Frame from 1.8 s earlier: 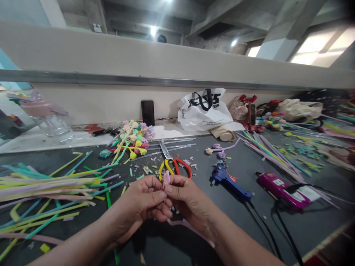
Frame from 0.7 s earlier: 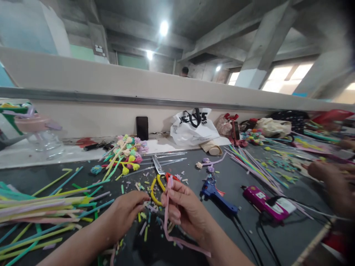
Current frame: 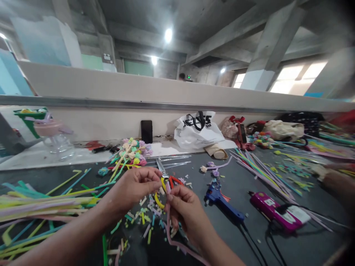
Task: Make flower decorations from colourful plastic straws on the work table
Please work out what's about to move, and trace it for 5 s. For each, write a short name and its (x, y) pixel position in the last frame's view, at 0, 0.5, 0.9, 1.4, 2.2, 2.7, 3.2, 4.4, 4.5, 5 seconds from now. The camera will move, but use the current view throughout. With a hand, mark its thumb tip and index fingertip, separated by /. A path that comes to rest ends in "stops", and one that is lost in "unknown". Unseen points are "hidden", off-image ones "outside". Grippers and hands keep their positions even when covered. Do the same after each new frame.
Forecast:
long pink fuzzy straw with flower tip: (168, 229) (166, 230) (166, 231) (166, 232) (164, 215) (163, 198) (164, 199) stops
small pale pink straw piece: (161, 184) (164, 190) (163, 191) (163, 192) (164, 193) stops
left hand: (160, 185)/(158, 190) (164, 185)/(161, 189) (164, 186)/(162, 189) (163, 186)/(162, 188) (163, 187)/(162, 189) (162, 187)/(161, 190) (163, 190)/(162, 194) (163, 192)/(162, 195) (164, 191)/(163, 193) (165, 192)/(166, 193)
right hand: (168, 192)/(171, 198) (164, 195)/(168, 202) (162, 197)/(167, 203) (162, 197)/(166, 203) (162, 198)/(164, 200) (160, 197)/(164, 203) (161, 194)/(165, 208) (163, 200)/(165, 215) (163, 199)/(165, 214) (163, 198)/(163, 210)

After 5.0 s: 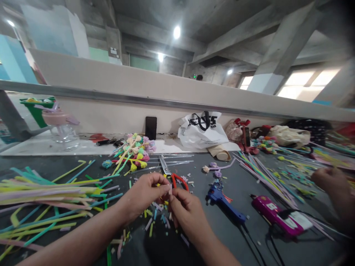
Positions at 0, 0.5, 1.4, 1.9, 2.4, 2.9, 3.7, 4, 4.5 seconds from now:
long pink fuzzy straw with flower tip: (170, 197) (171, 195) (178, 213) (186, 208) (180, 205) (184, 216) (171, 228) (154, 209) (134, 203)
left hand: (171, 188)/(171, 190) (171, 186)/(171, 188) (173, 187)/(175, 190) (167, 176)/(173, 172) unknown
right hand: (169, 194)/(167, 205) (169, 193)/(169, 204) (178, 191)/(178, 197) (191, 182)/(187, 185) (186, 183)/(183, 184) (186, 191)/(182, 194) (175, 206)/(160, 209) (166, 230)/(156, 229) (174, 194)/(170, 190)

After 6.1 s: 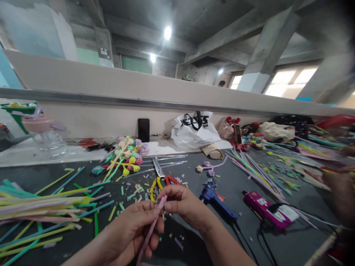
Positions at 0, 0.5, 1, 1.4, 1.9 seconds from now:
long pink fuzzy straw with flower tip: (150, 232) (167, 227) (149, 236) (151, 233) (121, 228)
left hand: (162, 207)/(162, 215) (172, 244)/(172, 250) (165, 209)/(164, 226) (165, 213)/(160, 225) (145, 187)/(146, 193)
right hand: (164, 207)/(160, 199) (178, 192)/(176, 191) (163, 206)/(162, 206) (165, 199)/(161, 189) (168, 192)/(162, 187)

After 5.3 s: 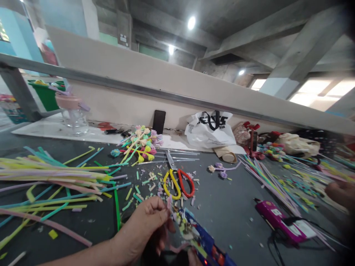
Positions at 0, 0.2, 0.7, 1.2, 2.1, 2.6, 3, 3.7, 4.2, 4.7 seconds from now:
long pink fuzzy straw with flower tip: (167, 235) (167, 236) (168, 236) (168, 235) (182, 261) (170, 227) (166, 234) (167, 238) (169, 243) (168, 246)
blue hot glue gun: hidden hidden hidden (214, 233) (219, 199) stops
small lilac straw piece: hidden hidden hidden hidden hidden (168, 191) (173, 193) (181, 196) (175, 204) (176, 208)
left hand: (171, 209)/(168, 219) (171, 210)/(168, 219) (172, 208)/(168, 218) (171, 206)/(167, 218) outside (173, 213)/(168, 216) (169, 204)/(166, 210) (169, 203)/(166, 212) (174, 212)/(170, 217) (174, 214)/(171, 218)

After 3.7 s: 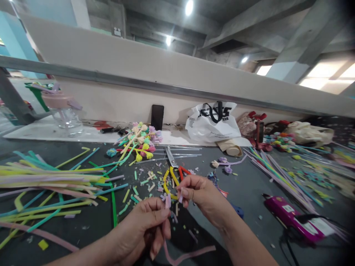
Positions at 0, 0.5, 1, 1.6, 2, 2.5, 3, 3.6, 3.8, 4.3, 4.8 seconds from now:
long pink fuzzy straw with flower tip: (166, 248) (167, 255) (167, 258) (168, 259) (169, 253) (170, 254) (171, 255) (175, 256) (172, 252) (177, 254) (184, 253)
small lilac straw piece: (181, 198) (174, 209) (175, 213) (176, 216) hidden hidden hidden hidden hidden hidden hidden
left hand: (168, 207)/(165, 217) (173, 217)/(169, 222) (174, 219)/(171, 223) (176, 217)/(172, 227) (174, 214)/(172, 225) (175, 216)/(173, 227) (175, 215)/(172, 230) (176, 219)/(179, 224) (177, 221)/(178, 232) (188, 237)/(183, 253) (186, 231)/(193, 251)
right hand: (179, 191)/(179, 191) (174, 203)/(175, 202) (171, 206)/(175, 207) (172, 206)/(176, 209) (178, 187)/(173, 192) (176, 202)/(171, 203) (174, 209)/(172, 207) (179, 191)/(174, 194) (180, 197)/(175, 199) (184, 234)/(176, 219) (191, 228)/(185, 217)

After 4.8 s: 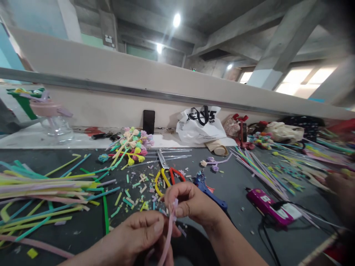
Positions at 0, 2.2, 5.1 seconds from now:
long pink fuzzy straw with flower tip: (168, 238) (170, 253) hidden
left hand: (170, 219)/(177, 237) (175, 251)/(169, 264) unknown
right hand: (174, 216)/(170, 208) (184, 166)/(182, 173) unknown

